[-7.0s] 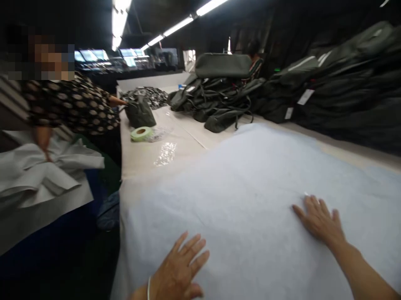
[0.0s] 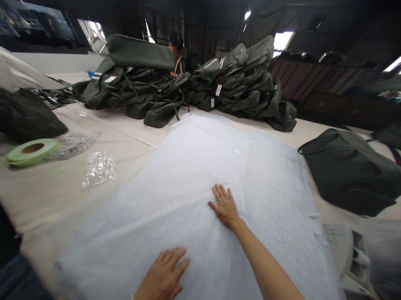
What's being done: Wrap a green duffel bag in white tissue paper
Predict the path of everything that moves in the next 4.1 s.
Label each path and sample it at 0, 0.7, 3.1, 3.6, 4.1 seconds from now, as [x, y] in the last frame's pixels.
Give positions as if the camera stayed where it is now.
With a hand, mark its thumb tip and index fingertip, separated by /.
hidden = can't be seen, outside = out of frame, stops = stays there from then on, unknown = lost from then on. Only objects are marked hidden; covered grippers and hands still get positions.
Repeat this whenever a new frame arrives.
white tissue paper sheets: [200, 192] [197, 200] [187, 219] stops
left hand: [171, 284]/[189, 261] outside outside outside outside
right hand: [211, 199]/[214, 187] outside unknown

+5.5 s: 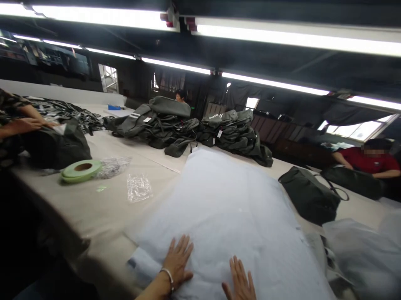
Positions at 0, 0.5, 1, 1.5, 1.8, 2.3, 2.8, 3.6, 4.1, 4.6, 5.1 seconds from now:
white tissue paper sheets: [222, 212] [222, 212] [222, 212] [226, 210] [219, 213] [214, 219] [215, 213] [218, 215] [219, 214] [222, 214] [217, 216]

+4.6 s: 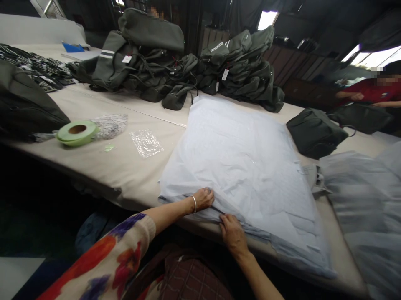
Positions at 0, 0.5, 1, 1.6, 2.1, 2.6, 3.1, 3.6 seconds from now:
white tissue paper sheets: [235, 158] [230, 159] [225, 169] [225, 168] [226, 165] [227, 162] [227, 162] hidden
left hand: [211, 199]/[212, 197] [212, 203]/[209, 204] [206, 220]/[207, 218] [195, 217]/[205, 214] unknown
right hand: [223, 223]/[219, 217] [213, 239]/[219, 221] [220, 242]/[221, 230] [219, 218]/[217, 223] unknown

